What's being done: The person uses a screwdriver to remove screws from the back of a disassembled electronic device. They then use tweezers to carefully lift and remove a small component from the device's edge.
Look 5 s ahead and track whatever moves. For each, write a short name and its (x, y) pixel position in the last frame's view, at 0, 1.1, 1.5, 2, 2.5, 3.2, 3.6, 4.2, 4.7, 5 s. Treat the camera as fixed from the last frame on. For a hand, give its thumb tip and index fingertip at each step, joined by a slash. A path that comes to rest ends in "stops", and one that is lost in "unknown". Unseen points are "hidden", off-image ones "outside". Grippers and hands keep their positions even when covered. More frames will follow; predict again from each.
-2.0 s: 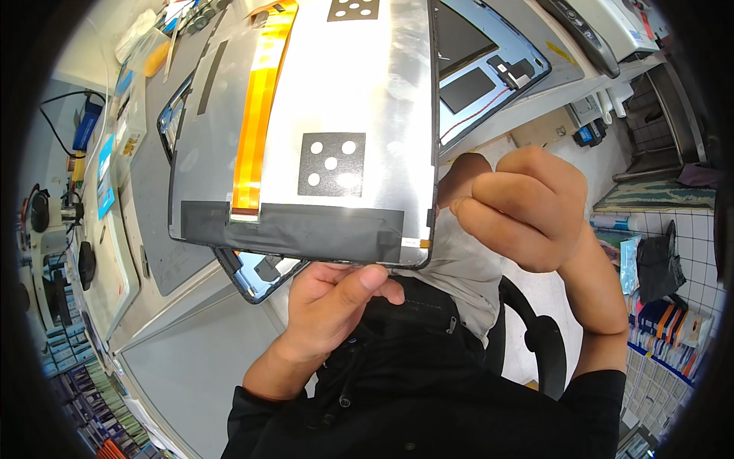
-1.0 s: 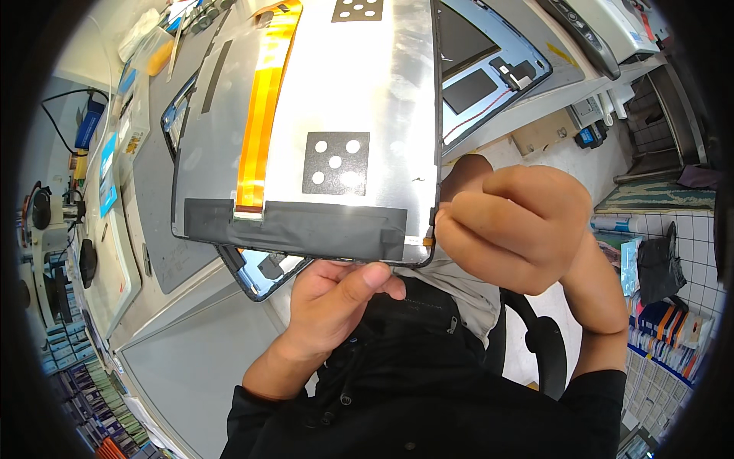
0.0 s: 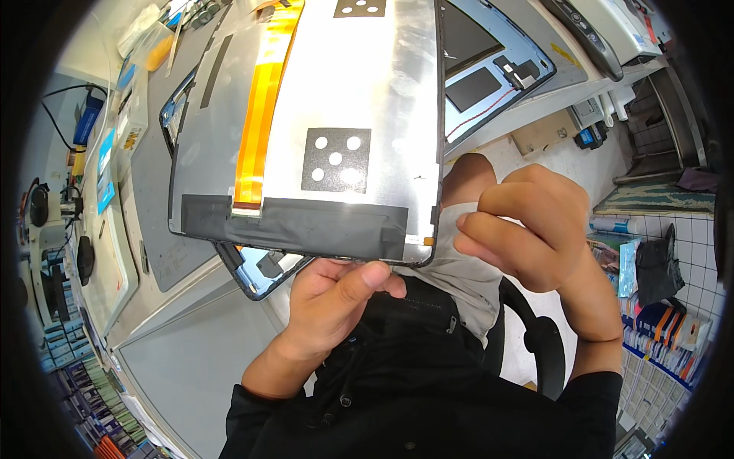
silver display panel with orange ribbon cable: (311, 109) (309, 109) (310, 109) (310, 108) (311, 107) (310, 73) stops
left hand: (372, 262)/(388, 212) (366, 271)/(394, 245) (363, 270)/(388, 227) (371, 263)/(387, 214) (368, 266)/(391, 232) (419, 308)/(446, 263) (384, 275)/(391, 250) (371, 268)/(378, 250) (370, 257)/(371, 235) (378, 217)/(377, 201)
right hand: (470, 231)/(468, 219) (462, 201)/(447, 177) (476, 191)/(456, 182) (491, 214)/(493, 199) (462, 192)/(448, 169) (503, 39)/(488, 14) outside outside unknown

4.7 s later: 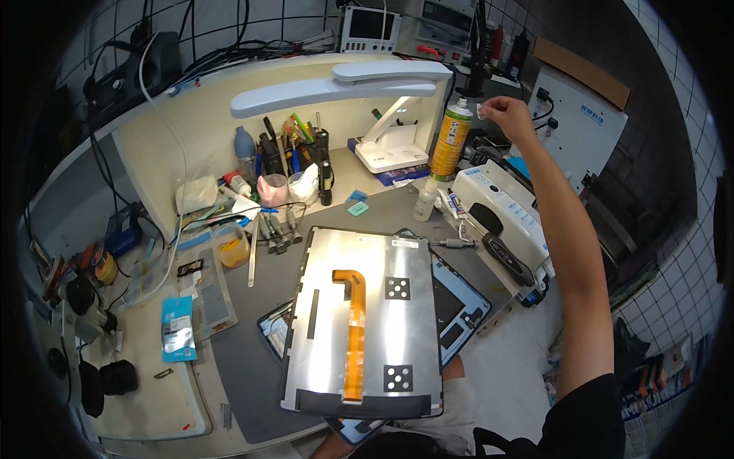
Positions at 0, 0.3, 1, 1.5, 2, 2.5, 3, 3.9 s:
silver display panel with orange ribbon cable: (365, 319) (365, 319) (365, 319) (365, 319) (361, 331) (362, 341) stops
small white cleaning wipe: (481, 111) (462, 103) (461, 108) (476, 124) (469, 382) (436, 386) (436, 392) (434, 406)
left hand: (372, 429)/(368, 414) (375, 402)/(370, 391) (369, 389)/(366, 383) (379, 430)/(377, 427) (409, 427)/(416, 409) (394, 421)/(399, 404) (399, 420)/(403, 406) (391, 420)/(401, 405)
right hand: (480, 109)/(482, 107) (461, 100)/(461, 94) (459, 101)/(460, 99) (471, 113)/(470, 107) (465, 378)/(474, 364) (438, 391)/(438, 382) (445, 401)/(441, 390) (446, 410)/(443, 402)

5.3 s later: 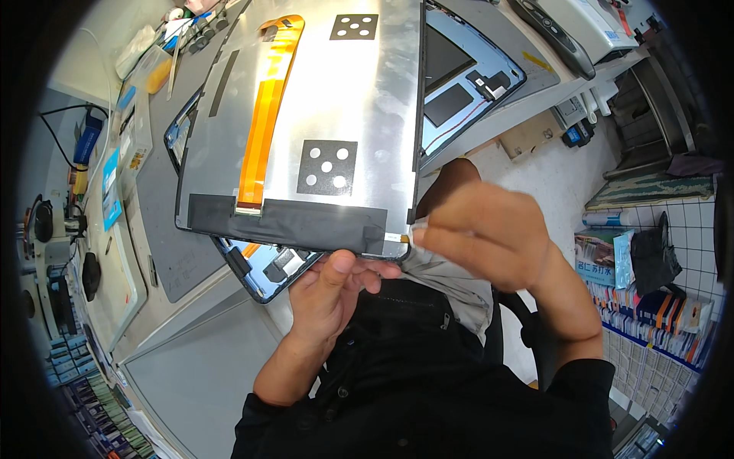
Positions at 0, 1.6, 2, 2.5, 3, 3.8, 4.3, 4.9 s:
small white cleaning wipe: (414, 234) (425, 213) (427, 221) (423, 273) hidden hidden hidden hidden
right hand: (442, 247)/(422, 233) (443, 228)/(432, 220) (442, 231)/(429, 226) (446, 265)/(436, 260) (449, 235)/(435, 209) (447, 243)/(421, 214) (432, 246)/(426, 235) (435, 235)/(426, 211)

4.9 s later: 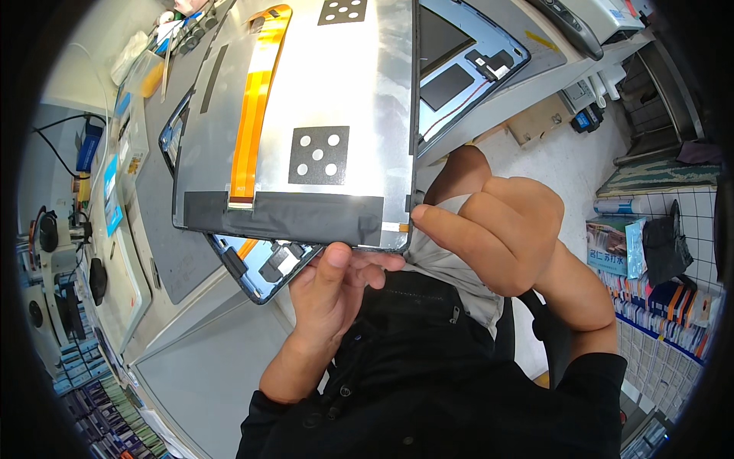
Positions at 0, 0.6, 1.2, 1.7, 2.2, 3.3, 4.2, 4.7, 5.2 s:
small white cleaning wipe: hidden hidden (477, 269) (477, 255) (476, 242) hidden hidden (485, 269) hidden
left hand: (323, 247)/(363, 217) (323, 248)/(368, 218) (331, 247)/(367, 213) (330, 244)/(368, 211) (326, 248)/(371, 220) (312, 284)/(349, 224) (327, 257)/(365, 214) (332, 247)/(373, 214) (336, 238)/(376, 207)
right hand: (438, 228)/(426, 203) (435, 235)/(425, 221) (457, 251)/(447, 224) (443, 228)/(428, 203) (451, 231)/(429, 219) (435, 233)/(423, 213) (433, 225)/(423, 222) (442, 242)/(434, 225) (445, 226)/(433, 214)

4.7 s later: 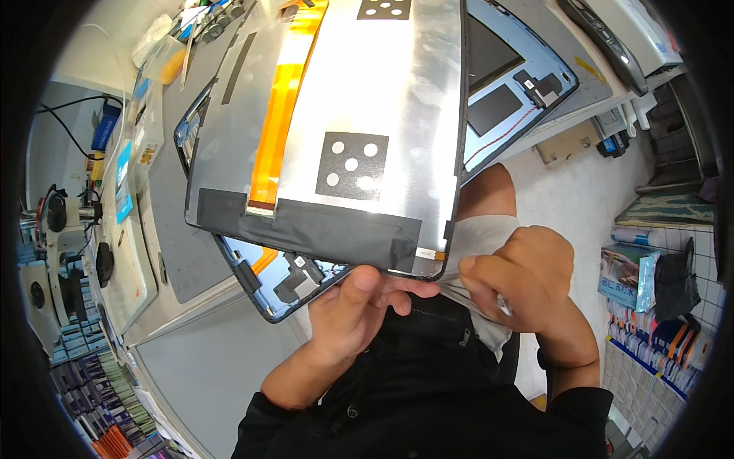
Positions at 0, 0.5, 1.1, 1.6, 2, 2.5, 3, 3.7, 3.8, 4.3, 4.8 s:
silver display panel with orange ribbon cable: (331, 107) (332, 106) (334, 104) (316, 92) (316, 92) (316, 92) (316, 92) (316, 92) (316, 92) (325, 106) (327, 103)
small white cleaning wipe: (503, 304) hidden hidden (561, 327) (352, 192) (193, 103) stops
long metal tweezers: (187, 54) (187, 54) (187, 54) (187, 54) (187, 54) (187, 54) (177, 45) hidden hidden (606, 293) (574, 239)
left hand: (351, 271)/(396, 234) (356, 263)/(399, 228) (364, 258)/(411, 228) (436, 294)/(462, 275) (454, 294)/(478, 279) (459, 291)/(479, 294) (459, 294)/(478, 291) (465, 303)/(484, 299) (458, 304)/(482, 292) (437, 296)/(455, 228) (424, 297)/(412, 204)
right hand: (465, 274)/(460, 258) (470, 260)/(462, 250) (487, 246)/(474, 250) (479, 302)/(497, 289) (194, 91)/(195, 42) (218, 17)/(213, 19) (214, 18)/(207, 13) (122, 5)/(117, 18) unknown

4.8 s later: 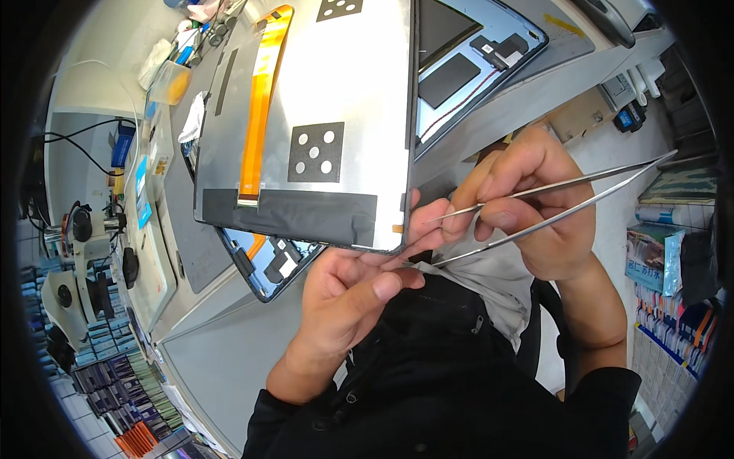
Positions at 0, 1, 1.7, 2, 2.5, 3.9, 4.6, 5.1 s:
long metal tweezers: (550, 204) (574, 265) (535, 175) (533, 174) (532, 170) (532, 170) (538, 187) (540, 214)
left hand: (396, 275)/(393, 187) (436, 264)/(432, 258) (339, 248)/(363, 294) (335, 250)/(359, 299) (334, 248)/(358, 298) (339, 250)/(361, 300) (342, 248)/(361, 296) (381, 259)/(409, 219)
right hand: (487, 211)/(493, 185) (475, 285)/(487, 269) (453, 198)/(467, 176) (451, 196)/(467, 176) (443, 197)/(458, 174) (452, 188)/(465, 174) (457, 212)/(471, 187) (479, 211)/(475, 191)

